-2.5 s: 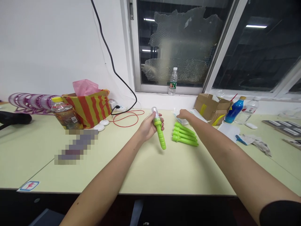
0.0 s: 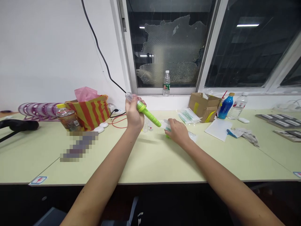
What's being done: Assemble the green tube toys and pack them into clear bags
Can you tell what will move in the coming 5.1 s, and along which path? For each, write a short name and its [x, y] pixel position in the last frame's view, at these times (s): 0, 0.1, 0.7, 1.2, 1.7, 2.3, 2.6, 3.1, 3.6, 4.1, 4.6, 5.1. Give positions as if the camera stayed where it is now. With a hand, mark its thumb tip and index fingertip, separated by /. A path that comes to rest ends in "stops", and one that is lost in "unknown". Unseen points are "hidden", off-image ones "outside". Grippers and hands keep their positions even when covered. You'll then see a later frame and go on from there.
green tube toy with clear cap: [145, 111] [148, 110] [157, 113] [166, 119] [169, 121] [173, 123] [173, 122] [174, 125] [174, 124] [174, 125] [172, 141] [169, 143]
clear plastic bag with green print: [176, 129] [177, 130] [180, 130] [182, 131] [182, 131] [183, 130] [183, 131] [182, 130] [183, 131] [180, 131] [173, 142] [169, 145]
left hand: [137, 95]/[138, 100] [142, 94]/[141, 99] [151, 97]/[150, 101] [164, 107]/[156, 113] [168, 107]/[158, 107] [164, 113]/[162, 112] [162, 111]/[159, 113] [168, 116]/[164, 116] [166, 118]/[168, 118] [173, 122]/[172, 123] [168, 120]/[168, 118] [168, 119]/[164, 118]
right hand: [168, 130]/[169, 124] [167, 130]/[169, 125] [168, 128]/[170, 122] [171, 127]/[172, 120] [170, 127]/[172, 121] [171, 126]/[175, 122] [170, 125]/[174, 122] [170, 125]/[174, 122] [171, 125]/[174, 122] [168, 126]/[173, 123] [170, 120]/[169, 122] [173, 121]/[171, 120]

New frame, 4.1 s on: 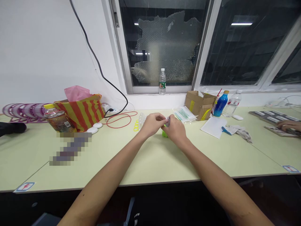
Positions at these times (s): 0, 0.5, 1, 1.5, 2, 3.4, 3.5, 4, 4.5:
green tube toy with clear cap: [169, 124] [167, 140] [165, 143] [164, 145] [165, 144] [168, 147] [168, 147] [163, 138] [165, 113]
clear plastic bag with green print: [175, 129] [168, 142] [165, 144] [164, 147] [165, 144] [168, 148] [168, 148] [163, 138] [164, 113]
left hand: [168, 121]/[167, 122] [163, 119]/[162, 116] [163, 118]/[159, 117] [160, 120]/[160, 119] [158, 121]/[161, 119] [164, 123]/[159, 127] [163, 123]/[159, 127] [157, 115]/[153, 120] [154, 112]/[150, 113]
right hand: [164, 125]/[168, 122] [165, 118]/[164, 121] [168, 119]/[166, 119] [168, 120]/[167, 121] [171, 122]/[169, 120] [170, 123]/[170, 130] [170, 123]/[170, 129] [169, 127]/[165, 131] [167, 117]/[167, 117]

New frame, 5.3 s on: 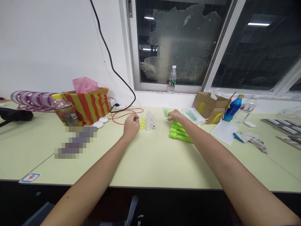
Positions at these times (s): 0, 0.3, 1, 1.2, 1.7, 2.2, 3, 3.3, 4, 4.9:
green ribbed tube: [181, 137] [181, 137] [178, 136] [178, 137] [181, 143] [174, 139] [175, 138] [176, 139] [175, 140] [178, 137]
small yellow ring: [142, 128] hidden hidden hidden hidden [165, 132] [166, 131] [166, 129] [167, 130] [167, 127]
left hand: [137, 120]/[139, 120] [145, 122]/[146, 119] [142, 126]/[145, 121] [141, 129]/[143, 127] [140, 120]/[141, 121] [167, 131]/[165, 133] [168, 131]/[164, 130] [165, 129]/[163, 127] [167, 134]/[166, 125] [168, 127]/[166, 126]
right hand: [167, 115]/[170, 112] [172, 119]/[169, 118] [173, 137]/[177, 135] [173, 141]/[175, 135] [171, 135]/[177, 136] [167, 142]/[165, 125] [167, 139]/[165, 132] [167, 131]/[167, 129] [166, 137]/[167, 134] [170, 139]/[169, 126]

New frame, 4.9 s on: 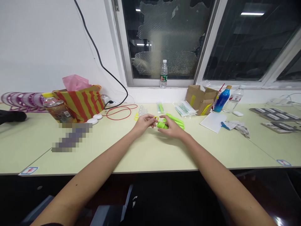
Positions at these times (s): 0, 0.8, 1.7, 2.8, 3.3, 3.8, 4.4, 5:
green ribbed tube: [166, 127] [166, 128] [168, 128] [168, 134] [167, 130] [164, 129] stops
small yellow ring: [157, 119] [158, 122] [160, 118] [161, 127] [160, 123] [161, 125] [160, 124] [161, 117]
left hand: [156, 119]/[156, 119] [159, 121]/[157, 123] [158, 119]/[154, 116] [161, 123]/[155, 107] [155, 120]/[152, 116] unknown
right hand: [159, 130]/[159, 118] [157, 130]/[159, 126] [156, 119]/[161, 119] [162, 136]/[158, 128] [161, 131]/[160, 121] [160, 136]/[157, 126] [157, 131]/[158, 127] [161, 119]/[159, 123]

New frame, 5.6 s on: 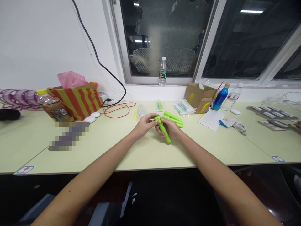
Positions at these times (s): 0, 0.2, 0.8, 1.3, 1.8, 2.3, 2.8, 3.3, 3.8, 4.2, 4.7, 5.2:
green ribbed tube: [164, 129] [164, 130] [162, 128] [164, 127] [164, 128] [165, 129] [165, 129] [170, 123] [169, 124] [169, 126] [167, 132] [167, 132]
small yellow ring: [159, 119] [158, 120] [158, 119] [159, 117] [159, 119] [160, 120] [159, 119] [168, 112] [167, 114] [165, 117] [159, 124] [159, 124]
small white and red insert: hidden hidden hidden hidden hidden hidden hidden hidden hidden [145, 118] [153, 119] [154, 119]
left hand: [159, 122]/[160, 117] [159, 123]/[159, 119] [159, 121]/[156, 116] [158, 120]/[160, 114] [159, 122]/[159, 116] [160, 123]/[158, 118] [158, 120]/[160, 116] [145, 114]/[147, 110] [146, 117]/[147, 112] [145, 115]/[146, 113] [150, 113]/[148, 113] [151, 113]/[149, 113]
right hand: [161, 117]/[158, 123] [159, 122]/[159, 123] [159, 117]/[157, 122] [161, 118]/[161, 121] [162, 120]/[160, 121] [162, 119]/[159, 122] [161, 119]/[159, 121] [167, 115]/[163, 113] [165, 115]/[162, 114] [162, 119]/[160, 118] [159, 128]/[158, 127] [158, 129]/[157, 128]

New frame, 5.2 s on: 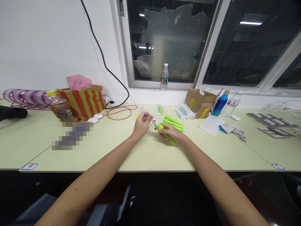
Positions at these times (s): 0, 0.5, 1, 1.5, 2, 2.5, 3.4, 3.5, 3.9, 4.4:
green ribbed tube: [167, 135] [167, 134] [167, 133] [167, 132] [167, 132] [168, 128] [166, 127] [165, 127] [165, 131] [163, 126]
clear plastic cap: [148, 118] [142, 117] [153, 119] [154, 119] [154, 119] [155, 119] [154, 117] [154, 119] [154, 111] [156, 109]
left hand: [153, 116]/[151, 117] [141, 115]/[139, 109] [157, 121]/[154, 116] [156, 122]/[155, 114] [158, 122]/[157, 117] [160, 125]/[158, 120] [156, 116]/[157, 115] [154, 110]/[155, 113] [162, 104]/[156, 112] [166, 103]/[159, 109]
right hand: [159, 132]/[158, 131] [160, 131]/[158, 130] [159, 130]/[161, 126] [159, 127]/[159, 127] [160, 127]/[158, 123] [159, 128]/[164, 123] [157, 125]/[161, 123] [156, 125]/[160, 123] [162, 119]/[159, 124] [156, 126]/[163, 130]

